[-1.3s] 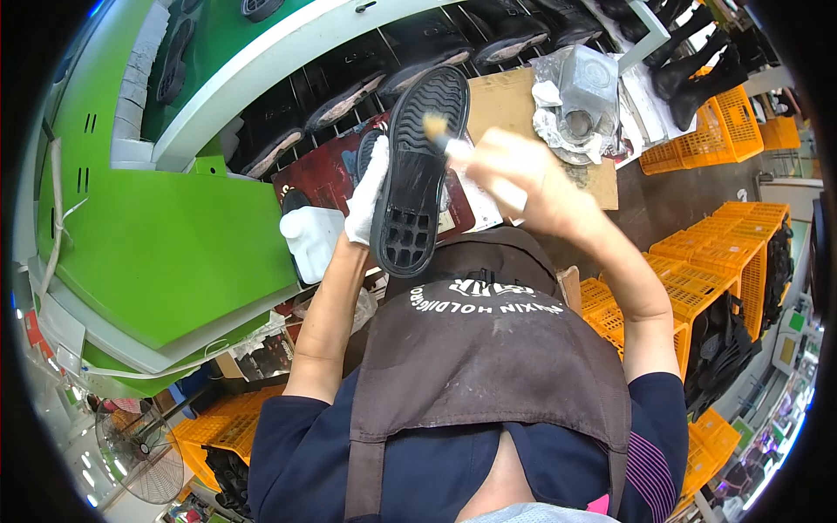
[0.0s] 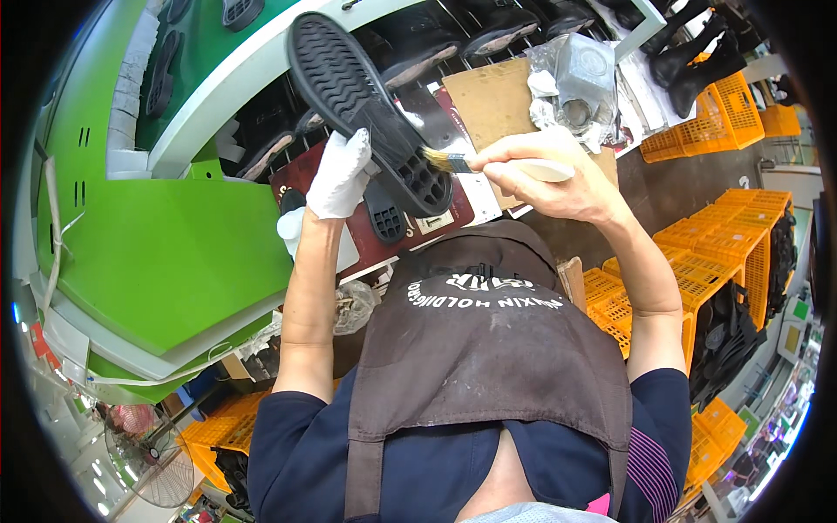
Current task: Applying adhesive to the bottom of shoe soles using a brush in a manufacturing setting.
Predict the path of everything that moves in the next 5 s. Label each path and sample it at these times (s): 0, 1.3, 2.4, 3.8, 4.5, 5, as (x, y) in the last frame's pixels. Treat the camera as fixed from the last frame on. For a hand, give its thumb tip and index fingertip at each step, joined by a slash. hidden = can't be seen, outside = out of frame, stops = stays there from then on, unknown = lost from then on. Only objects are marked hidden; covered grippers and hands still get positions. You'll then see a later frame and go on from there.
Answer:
black rubber shoe sole: (370, 118) (409, 126) outside stops
dark grey rubber shoe sole: (381, 203) (381, 203) (389, 180) (409, 141) (447, 177) (400, 191)
white-handled adhesive brush: (494, 166) (530, 158) (587, 148) (596, 126) (587, 134) (591, 131)
left hand: (370, 131)/(389, 97) (453, 172)/(438, 136) (396, 124)/(368, 115) (369, 145)/(413, 130) (408, 172)/(454, 169) (393, 230)/(424, 171)
right hand: (495, 173)/(486, 162) (566, 133)/(545, 142) (604, 148)/(589, 144) (587, 117)/(586, 122) (582, 138)/(580, 128) (585, 137)/(583, 130)

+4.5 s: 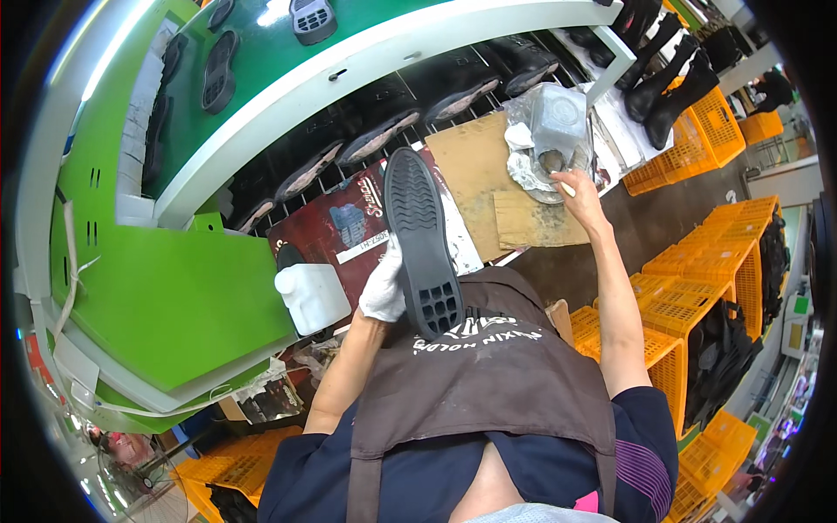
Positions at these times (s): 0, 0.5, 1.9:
dark grey rubber shoe sole: (422, 243) (388, 255) (404, 225)
white-handled adhesive brush: (562, 182) (566, 179) (522, 172)
left hand: (392, 236)/(434, 230) (380, 288)/(407, 233) (464, 220)/(457, 191)
right hand: (558, 186)/(555, 177) (560, 185)/(558, 178) (542, 171)/(531, 172)

